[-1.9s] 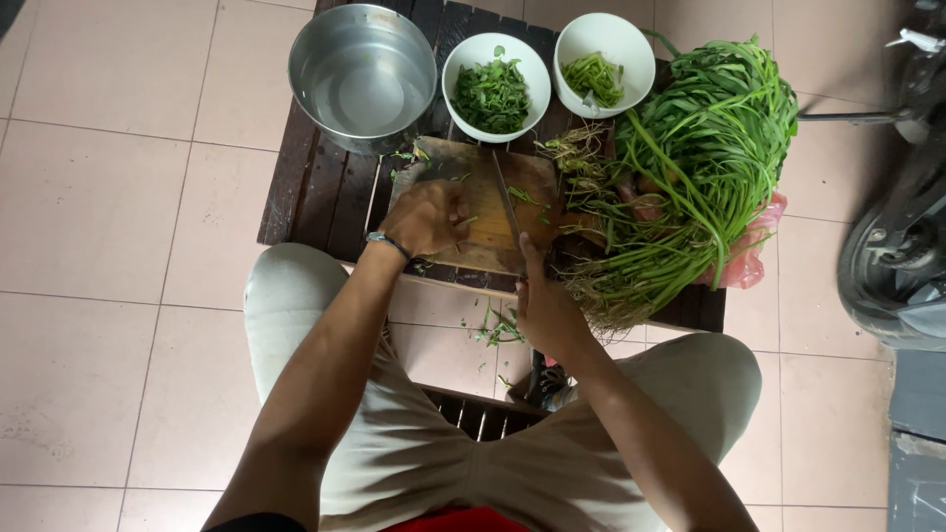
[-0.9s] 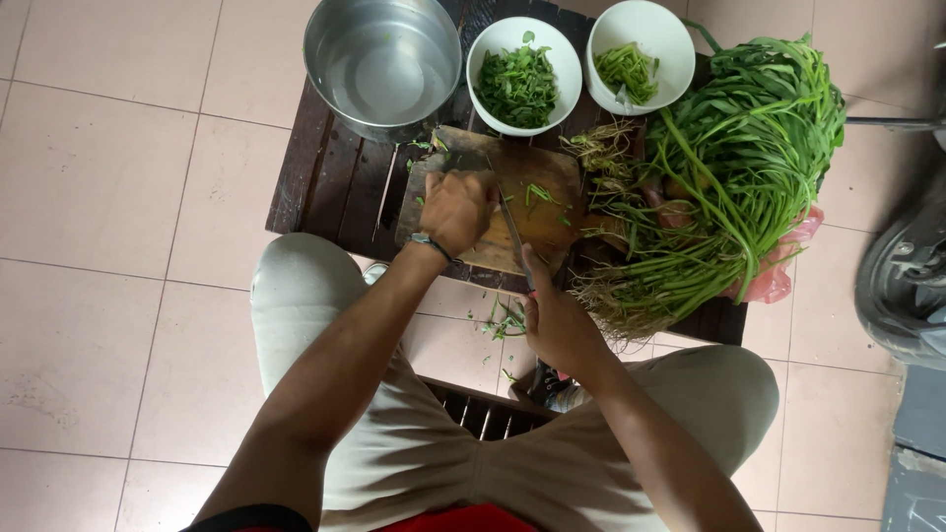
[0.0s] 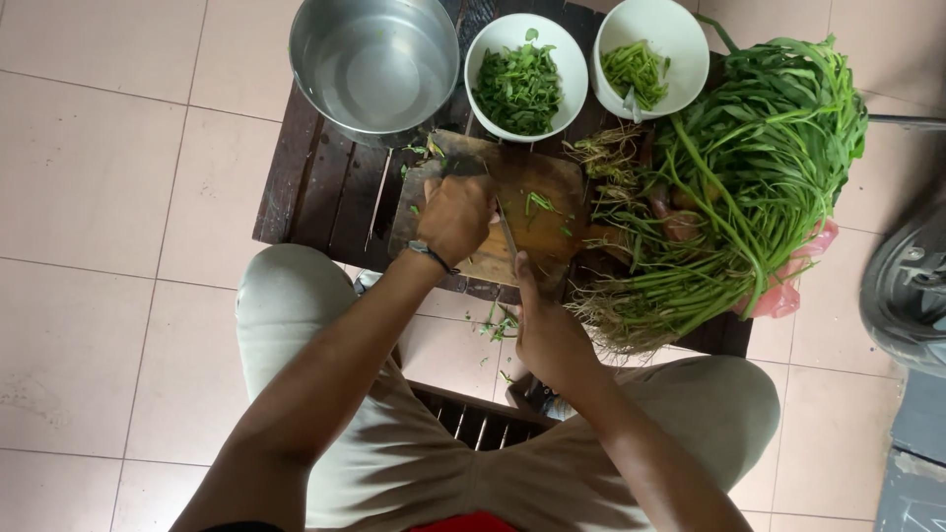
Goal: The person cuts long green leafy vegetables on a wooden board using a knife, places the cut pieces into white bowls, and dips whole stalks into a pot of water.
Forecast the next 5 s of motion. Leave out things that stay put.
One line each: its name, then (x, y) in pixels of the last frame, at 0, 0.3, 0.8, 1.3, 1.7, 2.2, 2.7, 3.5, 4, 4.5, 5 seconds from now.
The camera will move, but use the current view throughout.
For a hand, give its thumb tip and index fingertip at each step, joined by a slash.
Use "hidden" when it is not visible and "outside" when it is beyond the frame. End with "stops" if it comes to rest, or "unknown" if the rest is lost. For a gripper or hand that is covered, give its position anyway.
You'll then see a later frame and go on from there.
long knife with red handle: (514, 257) (513, 253) (521, 275) (531, 274) (512, 269) (512, 268) (506, 260) (524, 277) (497, 270) (496, 278) (492, 270)
short green stem: hidden hidden (493, 218) (493, 222) (495, 211) (491, 208) (489, 208) (472, 242) (478, 223) stops
left hand: (485, 203)/(493, 203) (495, 215)/(492, 212) (492, 215)/(487, 209) (486, 236)/(477, 223) (479, 214)/(477, 216) (480, 212)/(476, 210) (480, 219)/(475, 209) (458, 254)/(451, 236) (460, 223)/(457, 222) (459, 227)/(456, 226) (455, 242)/(453, 237)
right hand: (521, 317)/(527, 256) (519, 314)/(528, 252) (526, 329)/(537, 268) (529, 324)/(545, 270) (518, 324)/(526, 268) (524, 328)/(527, 269) (517, 329)/(518, 258) (524, 334)/(539, 276) (511, 329)/(515, 271) (507, 352)/(514, 290) (498, 331)/(506, 272)

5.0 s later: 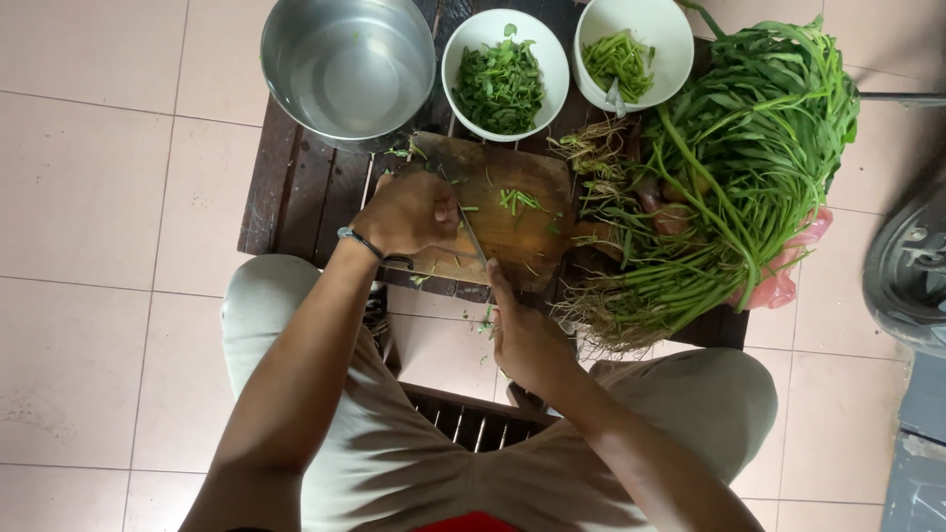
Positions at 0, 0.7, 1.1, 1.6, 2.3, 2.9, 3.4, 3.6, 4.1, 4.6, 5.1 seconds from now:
long knife with red handle: (483, 260) (589, 238) (587, 243) (584, 242) (576, 239) (577, 243) (581, 253) (586, 258) (600, 258) (730, 232) (731, 229)
handful of cut green stem pieces: (517, 199) (526, 211) (522, 209) (519, 221) (496, 221) (498, 218) (497, 218) (492, 209) (481, 187) (671, 4) (667, 59)
left hand: (444, 234)/(442, 229) (501, 221)/(517, 194) (497, 230)/(544, 206) (496, 222)/(539, 194) (479, 218)/(504, 203) (484, 214)/(506, 195) (482, 214)/(502, 201) (483, 211)/(492, 182) (476, 185)/(469, 160) (675, 12)/outside (657, 30)/(696, 4)
right hand: (494, 321)/(497, 261) (576, 285)/(601, 233) (573, 289)/(600, 234) (573, 289)/(597, 234) (565, 287)/(586, 233) (565, 289)/(586, 234) (568, 293)/(593, 239) (571, 300)/(600, 245) (580, 306)/(611, 252) (685, 262)/(744, 222) (686, 259)/(743, 222)

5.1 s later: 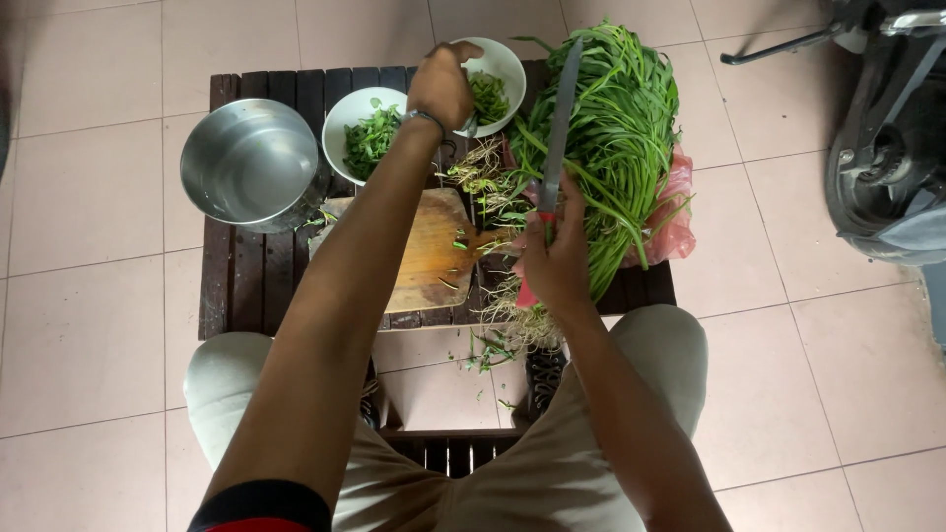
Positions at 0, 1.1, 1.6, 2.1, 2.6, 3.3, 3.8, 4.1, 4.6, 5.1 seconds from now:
long knife with red handle: (551, 180) (763, 169) (787, 183) (774, 178) (763, 171) (740, 172) (743, 165) (731, 173) (722, 166) (708, 158)
small bunch of long green stalks: hidden hidden (573, 164) (536, 99) (394, 85) (501, 181) (271, 61) (164, 101) (263, 151) (277, 149)
left hand: (463, 76)/(480, 52) (572, 179)/(587, 157) (562, 185)/(577, 164) (530, 92)/(526, 84) (430, 72)/(445, 88) (530, 189)/(524, 172) (200, 41)/(293, 86) (131, 51)/(177, 98) (271, 165)/(251, 163) (279, 187)/(258, 129)
right hand: (529, 215)/(560, 172) (698, 183)/(764, 174) (727, 188)/(784, 184) (711, 191)/(760, 180) (696, 190)/(741, 174) (673, 192)/(719, 176) (675, 183)/(718, 169) (666, 192)/(710, 178) (659, 192)/(696, 175) (651, 181)/(684, 170)

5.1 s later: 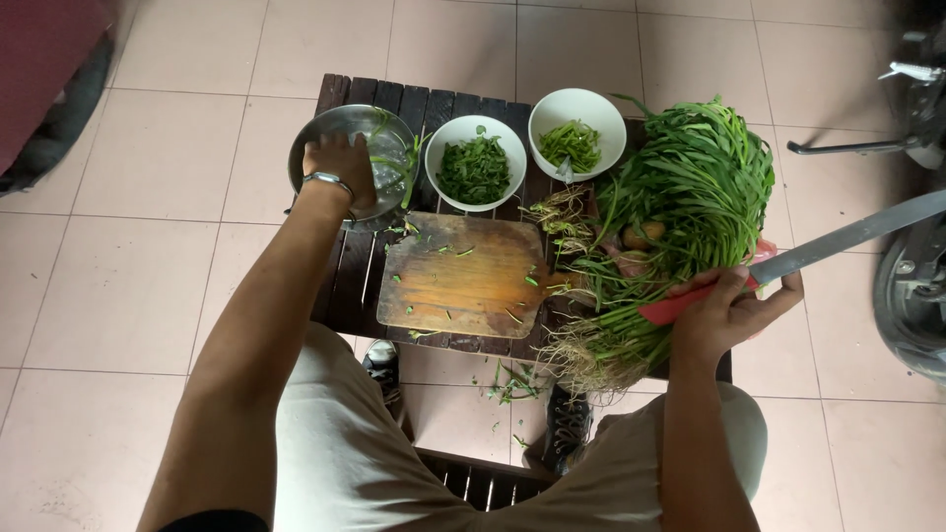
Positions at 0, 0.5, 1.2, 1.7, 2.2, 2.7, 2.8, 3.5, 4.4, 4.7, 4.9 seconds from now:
long knife with red handle: (806, 254) (806, 251) (803, 253) (798, 253) (791, 253) (787, 254) (791, 255) (788, 263) (784, 263) (731, 257) (647, 249)
small bunch of long green stalks: (370, 157) (376, 155) (352, 148) (358, 151) (361, 185) (361, 182) (358, 173) (346, 163) (376, 159) (458, 214) (475, 239)
left hand: (362, 192)/(356, 135) (403, 174)/(400, 166) (368, 174)/(360, 148) (375, 185)/(357, 144) (376, 212)/(389, 181) (366, 201)/(362, 199) (371, 193)/(368, 193) (377, 161)/(360, 176) (405, 147)/(393, 143) (465, 209)/(469, 217) (483, 239)/(487, 247)
right hand: (742, 264)/(777, 261) (739, 268)/(770, 260) (737, 268)/(766, 259) (730, 270)/(761, 259) (727, 267)/(759, 255) (725, 272)/(762, 254) (728, 271)/(761, 257) (725, 280)/(758, 264) (720, 282)/(757, 267) (660, 274)/(675, 273) (583, 289)/(606, 275)

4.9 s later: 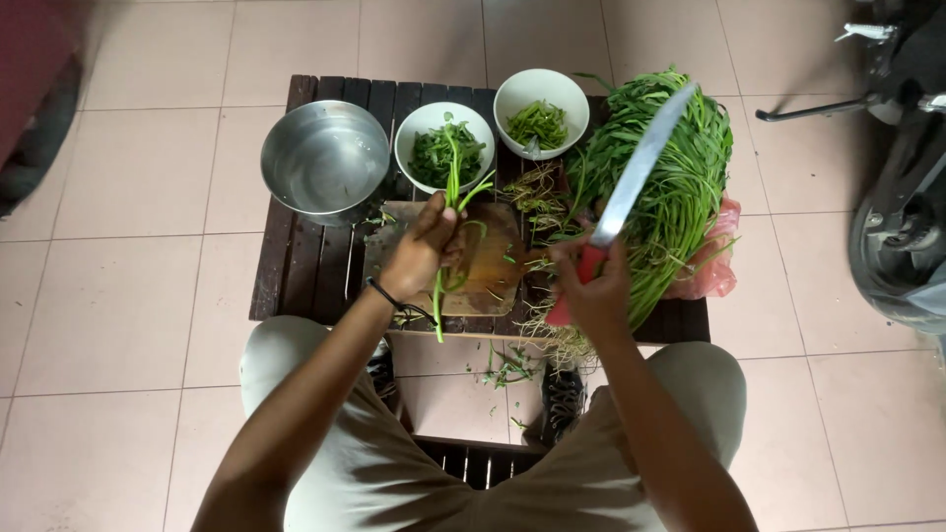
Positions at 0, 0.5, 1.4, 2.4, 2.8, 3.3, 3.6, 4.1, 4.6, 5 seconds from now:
long knife with red handle: (618, 210) (555, 203) (516, 214) (546, 206) (515, 271) (504, 289) (504, 290) (523, 281) (514, 281) (514, 291)
small bunch of long green stalks: (448, 214) (486, 237) (404, 221) stops
small green leaf sprig: hidden hidden hidden (499, 247) (469, 246) (471, 261) (459, 262) (474, 240) (477, 239) (486, 239)
left hand: (456, 214)/(460, 221) (493, 236)/(497, 237) (442, 241)/(426, 191) (491, 251)/(486, 242) (476, 248)/(472, 241) (471, 244)/(472, 240) (455, 253)/(458, 243) (470, 241)/(478, 219) (479, 248)/(474, 240) (476, 247)/(473, 239)
right hand: (558, 255)/(580, 239) (508, 256)/(525, 243) (499, 260)/(507, 247) (544, 255)/(553, 214) (533, 324)/(532, 273) (526, 353)/(520, 299) (524, 360)/(515, 299) (534, 326)/(534, 277) (530, 334)/(527, 283) (528, 346)/(524, 292)

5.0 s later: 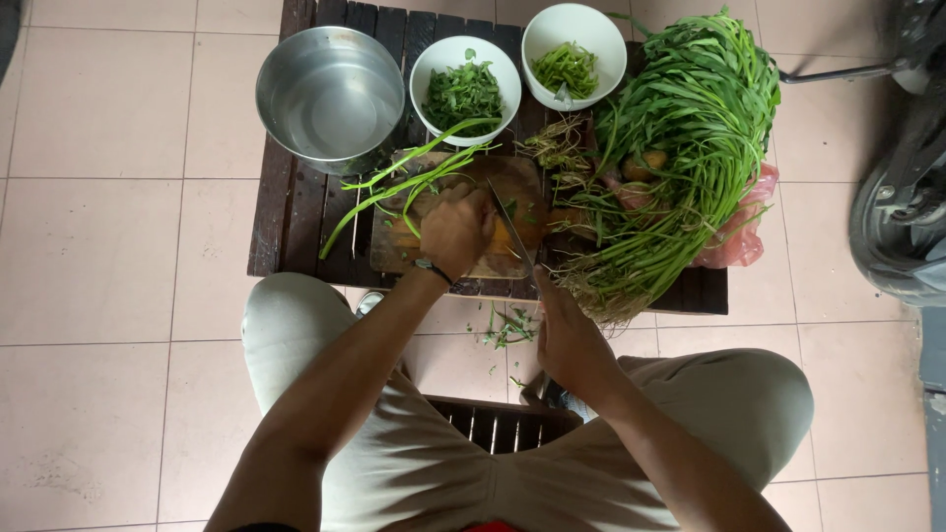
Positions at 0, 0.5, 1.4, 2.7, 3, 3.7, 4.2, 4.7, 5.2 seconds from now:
long knife with red handle: (531, 266) (527, 261) (531, 256) (553, 260) (545, 261) (537, 256) (567, 243) (571, 237) (590, 224)
small green leaf sprig: (506, 208) (507, 210) (510, 206) (510, 206) (510, 206) (510, 206) (511, 208) (500, 207) (465, 57)
left hand: (489, 215)/(485, 206) (486, 210)/(481, 202) (481, 212)/(476, 204) (479, 199)/(472, 194) (477, 212)/(479, 213) (474, 212)/(475, 209) (484, 221)/(511, 207) (489, 215)/(503, 209) (455, 62)/(468, 52)
right hand: (542, 325)/(542, 268) (543, 324)/(540, 270) (540, 308)/(545, 261) (569, 314)/(570, 266) (559, 310)/(557, 261) (557, 308)/(552, 260) (575, 290)/(579, 243) (577, 285)/(585, 238) (591, 272)/(602, 223)

